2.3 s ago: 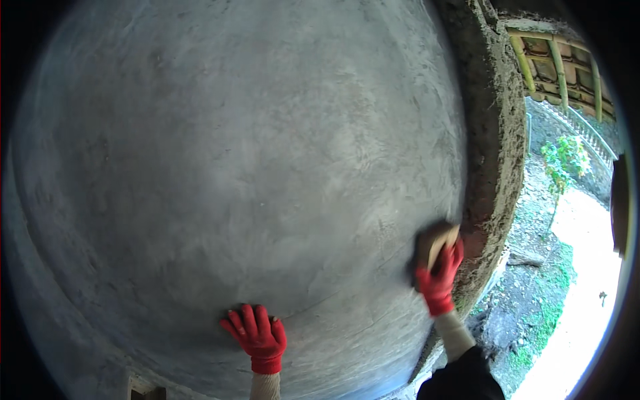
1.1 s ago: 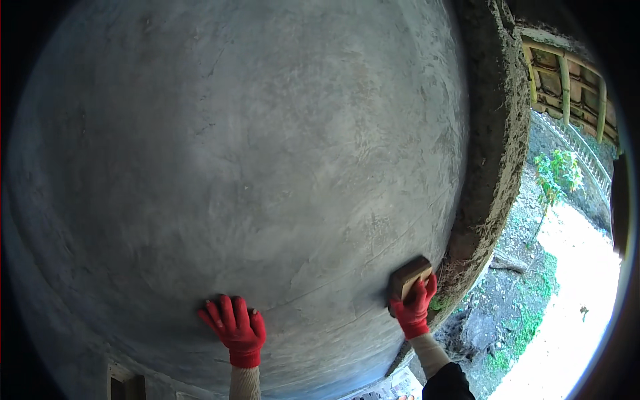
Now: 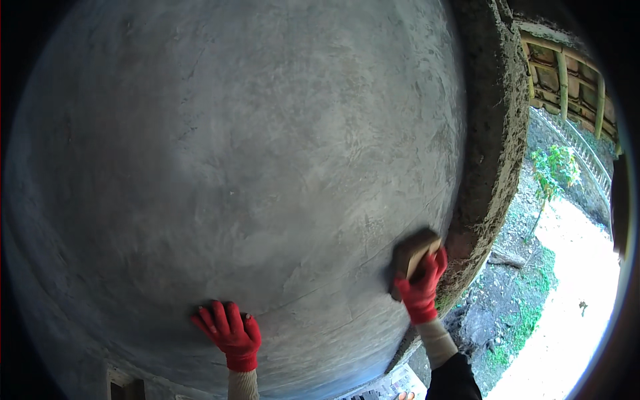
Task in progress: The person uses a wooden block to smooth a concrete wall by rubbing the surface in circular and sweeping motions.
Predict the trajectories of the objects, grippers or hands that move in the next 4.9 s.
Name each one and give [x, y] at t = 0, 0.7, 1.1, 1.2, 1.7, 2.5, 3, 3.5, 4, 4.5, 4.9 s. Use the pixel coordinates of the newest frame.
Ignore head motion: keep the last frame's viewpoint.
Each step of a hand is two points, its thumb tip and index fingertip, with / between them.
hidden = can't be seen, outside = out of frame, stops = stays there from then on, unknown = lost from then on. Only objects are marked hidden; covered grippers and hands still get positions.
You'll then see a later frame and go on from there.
wooden smoothing block: [415, 259] [439, 191] [391, 270] [397, 229] [358, 260] [340, 308] [320, 304] [282, 296] [242, 292] [209, 289] [249, 312]
left hand: [244, 315]/[226, 302] [244, 317]/[227, 305] [247, 316]/[227, 305] [247, 317]/[228, 307] [250, 336]/[228, 323] [246, 343]/[221, 326] [227, 355]/[215, 341] [216, 368]/[204, 355] [216, 377]/[201, 367] [271, 355]/[239, 348] [283, 323]/[258, 317]
right hand: [394, 273]/[430, 249] [429, 184]/[464, 158] [365, 292]/[403, 264] [371, 248]/[418, 208] [331, 280]/[374, 243] [316, 324]/[351, 302] [295, 321]/[334, 293] [259, 312]/[289, 280] [224, 307]/[244, 262] [203, 300]/[205, 255] [232, 335]/[232, 302]

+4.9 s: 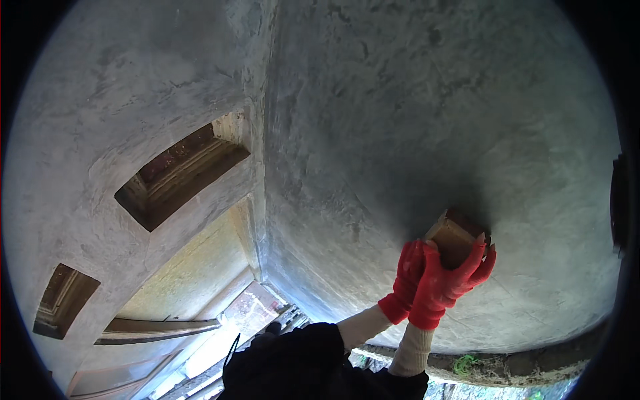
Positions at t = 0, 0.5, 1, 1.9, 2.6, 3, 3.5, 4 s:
wooden smoothing block: [454, 242] [429, 254] [408, 236] [389, 196] [389, 146] [357, 211] [348, 197] [338, 193]
left hand: [444, 271]/[436, 245] [423, 270]/[434, 261] [407, 257]/[412, 240] [400, 220]/[391, 193] [400, 191]/[390, 157] [370, 228]/[361, 208] [364, 217]/[351, 195] [354, 212]/[342, 191]
right hand: [428, 239]/[483, 234] [479, 294]/[498, 284] [505, 276]/[507, 266] [502, 275]/[507, 267] [499, 277]/[504, 270] [493, 274]/[499, 266] [494, 268]/[501, 263] [490, 266]/[500, 261]

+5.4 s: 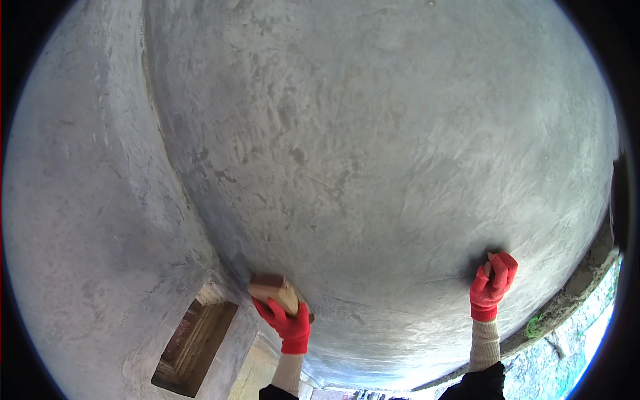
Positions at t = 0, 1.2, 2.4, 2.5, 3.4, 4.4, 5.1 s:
wooden smoothing block: [278, 297] [460, 293] [564, 235] [589, 240] [546, 259] [532, 265] [558, 274]
left hand: [302, 295]/[265, 288] [445, 332]/[446, 309] [548, 193]/[559, 179] [548, 195]/[559, 181] [544, 198]/[553, 184] [545, 207]/[559, 195] [546, 211]/[559, 199]
right hand: [487, 263]/[491, 253] [447, 307]/[479, 293] [543, 259]/[575, 240] [567, 242]/[596, 234] [526, 283]/[558, 262] [518, 287]/[550, 265] [531, 284]/[563, 274]

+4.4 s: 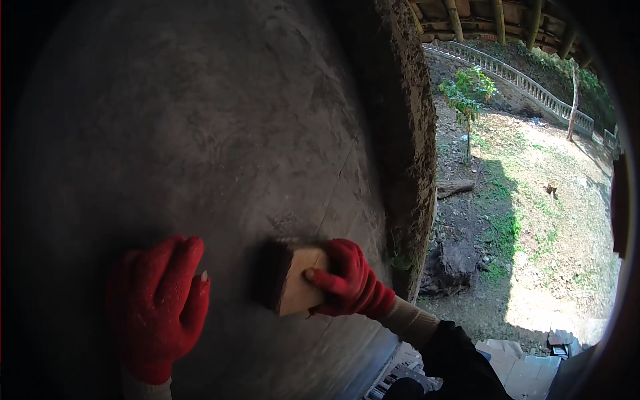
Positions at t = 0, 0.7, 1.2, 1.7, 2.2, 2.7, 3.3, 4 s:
wooden smoothing block: [298, 277] [359, 226] [341, 202] [310, 218] [279, 270] [300, 276] [315, 127] [255, 281]
left hand: [194, 271]/[193, 239] [200, 274]/[202, 240] [202, 275]/[203, 241] [199, 276]/[200, 243] [195, 281]/[192, 244] [195, 282]/[192, 247] [183, 284]/[183, 249] [142, 316]/[75, 278]
right hand: [313, 299]/[314, 263] [337, 266]/[365, 222] [330, 245]/[354, 195] [313, 263]/[326, 203] [300, 285]/[291, 243] [315, 295]/[310, 250] [303, 185]/[331, 111] [274, 295]/[247, 272]

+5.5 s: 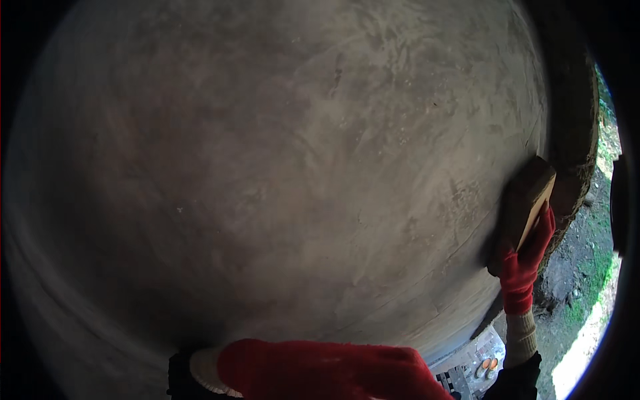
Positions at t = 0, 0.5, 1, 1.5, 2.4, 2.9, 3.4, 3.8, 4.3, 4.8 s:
wooden smoothing block: [524, 215] [526, 221] [495, 235] [478, 232] [445, 286] [439, 301] [455, 293] [412, 322] [407, 307] [405, 291]
left hand: outside outside outside outside [388, 302]/[412, 282] [394, 292]/[415, 270] [328, 310]/[339, 295] [262, 315]/[256, 298] [270, 312]/[263, 290] [275, 310]/[268, 288]
right hand: [505, 242]/[545, 203] [508, 240]/[546, 207] [472, 266]/[522, 221] [474, 261]/[523, 203] [451, 294]/[472, 272] [442, 312]/[469, 292] [446, 306]/[480, 290] [418, 328]/[429, 320] [419, 311]/[421, 305] [419, 299]/[430, 287]

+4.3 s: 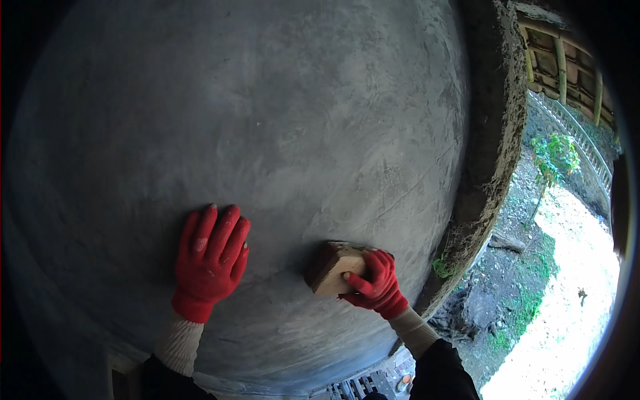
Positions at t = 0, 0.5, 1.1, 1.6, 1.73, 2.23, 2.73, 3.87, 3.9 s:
wooden smoothing block: [338, 269] [338, 251] [399, 175] [317, 219] [427, 129] [380, 171] [274, 257] [382, 284] [374, 287]
left hand: [237, 243]/[237, 220] [242, 241]/[243, 218] [247, 243]/[249, 220] [228, 254]/[227, 233] [213, 264]/[207, 247] [179, 274]/[164, 257] [177, 280]/[161, 261] stops
right hand: [347, 280]/[352, 261] [348, 266]/[359, 241] [390, 206]/[421, 171] [324, 240]/[330, 202] [414, 135]/[449, 109] [365, 197]/[397, 163] [284, 285]/[279, 261] [364, 296]/[396, 277] [356, 301]/[386, 283]

